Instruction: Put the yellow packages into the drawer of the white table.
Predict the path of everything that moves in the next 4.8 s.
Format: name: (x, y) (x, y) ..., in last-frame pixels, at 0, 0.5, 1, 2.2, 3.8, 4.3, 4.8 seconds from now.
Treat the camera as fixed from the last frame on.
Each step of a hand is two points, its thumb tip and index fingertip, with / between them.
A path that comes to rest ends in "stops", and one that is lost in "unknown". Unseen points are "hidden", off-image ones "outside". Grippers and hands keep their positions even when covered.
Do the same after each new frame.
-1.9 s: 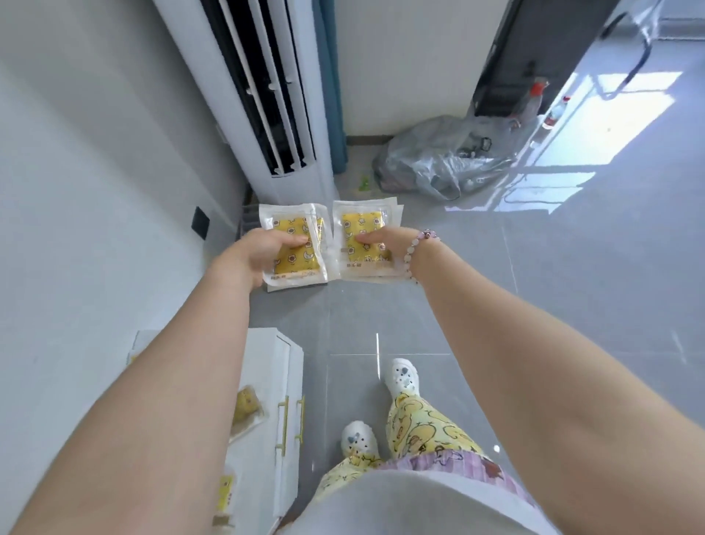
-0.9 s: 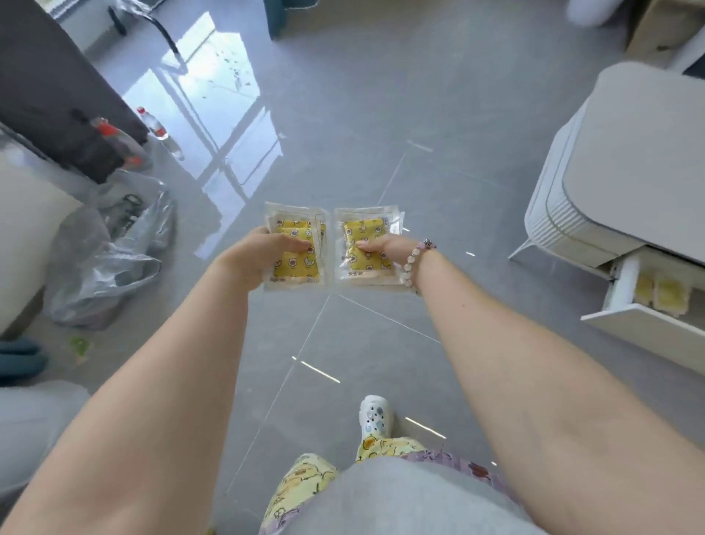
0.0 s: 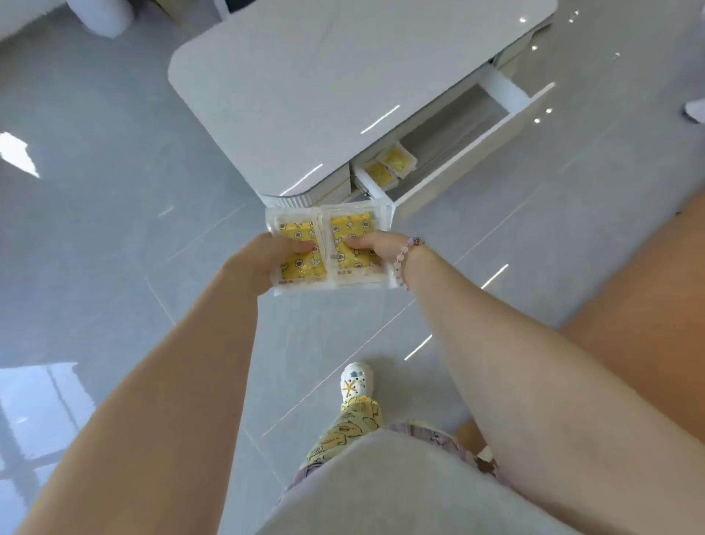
stack of yellow packages: (300, 249) (472, 138) (592, 52) outside (422, 116) (421, 112) (420, 110)
stack of yellow packages: (356, 243) (507, 168) (627, 66) outside (432, 115) stops
left hand: (314, 250)/(314, 242) (436, 186)/(440, 179) (510, 131)/(504, 130) (477, 72)/(464, 83) (407, 155)/(387, 157) stops
right hand: (342, 242)/(339, 249) (463, 191)/(457, 206) (548, 124)/(537, 144) (513, 56)/(511, 75) (427, 139)/(437, 137) (424, 140)/(432, 144) (430, 139)/(438, 133)

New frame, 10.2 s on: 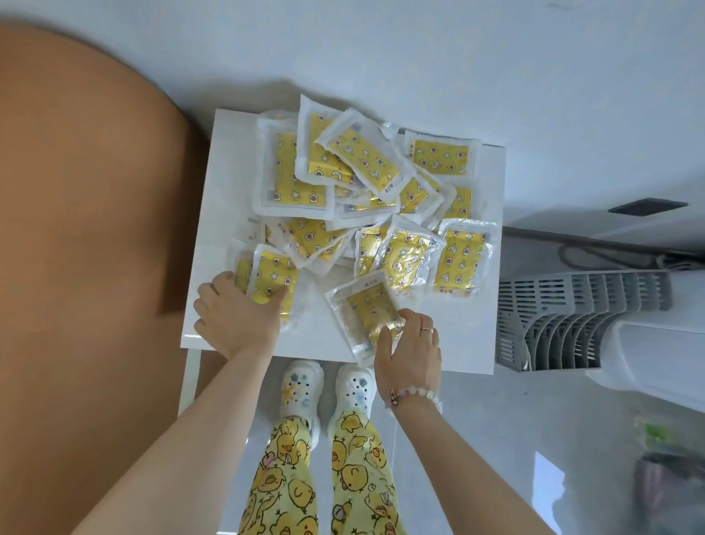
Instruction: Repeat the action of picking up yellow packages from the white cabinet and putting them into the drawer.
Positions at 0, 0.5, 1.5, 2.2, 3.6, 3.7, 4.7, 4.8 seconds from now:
bunch of yellow packages: (272, 280) (241, 289) (325, 341) (355, 337) (350, 346) (359, 346) (384, 338) (396, 339)
yellow package in clear wrapper: hidden hidden hidden hidden (253, 284) (253, 287) (380, 332) (389, 335)
left hand: (287, 284)/(228, 277) (246, 289)/(221, 300) (328, 343)/(312, 339) (261, 284)/(226, 286) (322, 316)/(305, 296) (266, 284)/(225, 274) (374, 332)/(364, 326) (386, 334)/(379, 331)
right hand: (387, 325)/(398, 308) (368, 329)/(378, 314) (327, 336)/(321, 329) (355, 349)/(351, 329) (349, 331)/(346, 330) (356, 330)/(355, 328) (401, 316)/(375, 316) (422, 307)/(380, 310)

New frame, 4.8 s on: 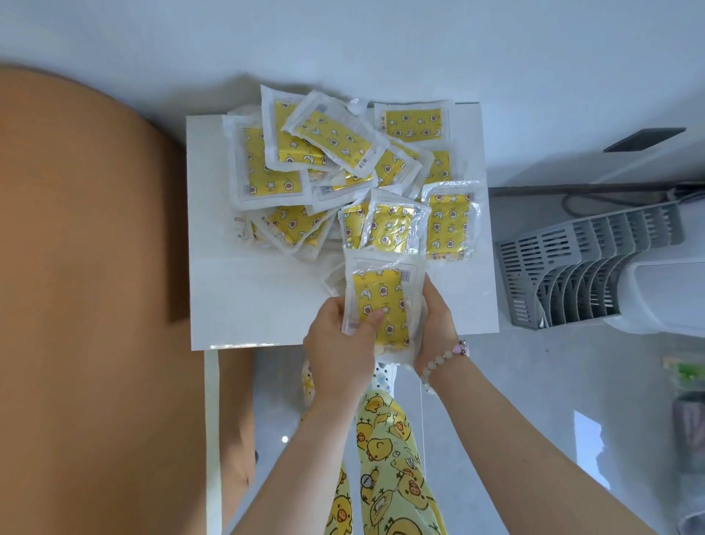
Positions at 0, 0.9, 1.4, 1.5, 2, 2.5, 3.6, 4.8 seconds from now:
bunch of yellow packages: (383, 307) (466, 334) (467, 329) (472, 328) outside hidden hidden hidden
dark yellow packages in clear wrappers: hidden (382, 287) (398, 314) (472, 339) hidden hidden hidden hidden
left hand: (379, 306)/(371, 303) (389, 278)/(330, 295) (379, 297)/(360, 300) (427, 317)/(394, 302) unknown
right hand: (414, 276)/(373, 285) (462, 314)/(448, 320) (465, 309)/(450, 316) (471, 305)/(455, 315) outside unknown

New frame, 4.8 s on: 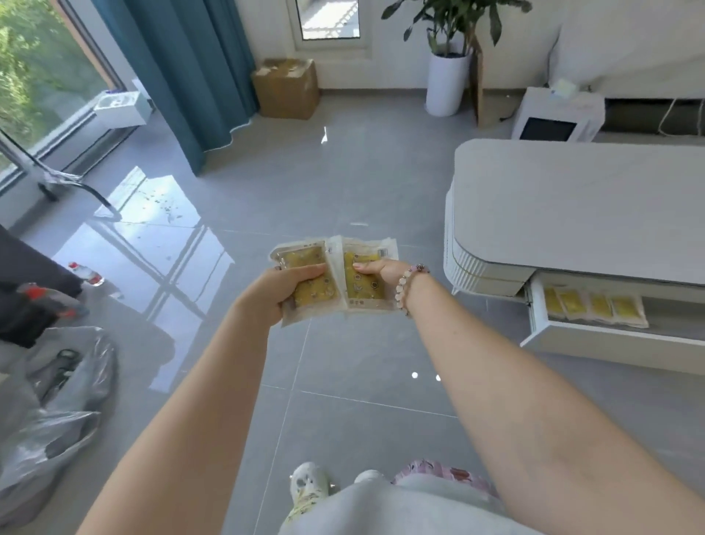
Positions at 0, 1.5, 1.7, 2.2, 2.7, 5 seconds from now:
bunch of yellow packages: (367, 274) (629, 325) (684, 337) outside outside outside
dark yellow packages in clear wrappers: (310, 279) (584, 276) (631, 291) outside outside (689, 284)
left hand: (326, 270)/(325, 271) (610, 278)/(605, 279) (662, 294)/(657, 295) outside outside (649, 303)/(635, 306)
right hand: (349, 267)/(343, 273) (631, 303)/(618, 307) (685, 319)/(677, 320) outside outside (694, 311)/outside

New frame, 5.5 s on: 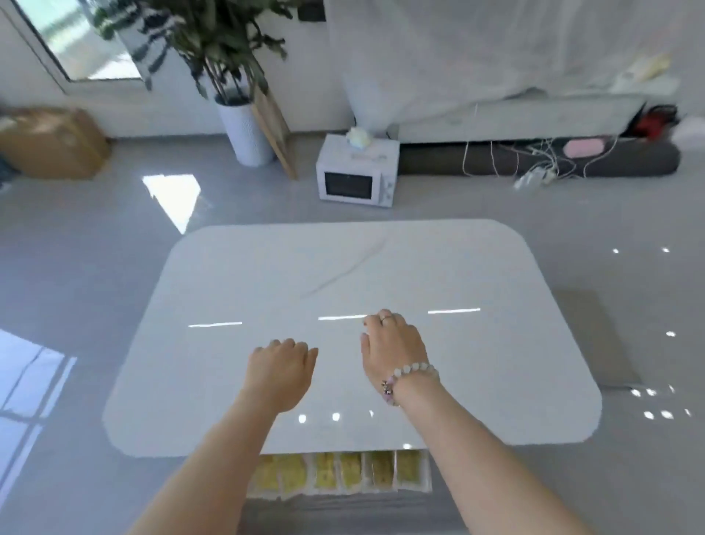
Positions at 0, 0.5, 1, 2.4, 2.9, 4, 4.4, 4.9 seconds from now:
left hand: (307, 345)/(302, 360) outside unknown
right hand: (364, 328)/(363, 319) (67, 294)/(76, 275) outside unknown

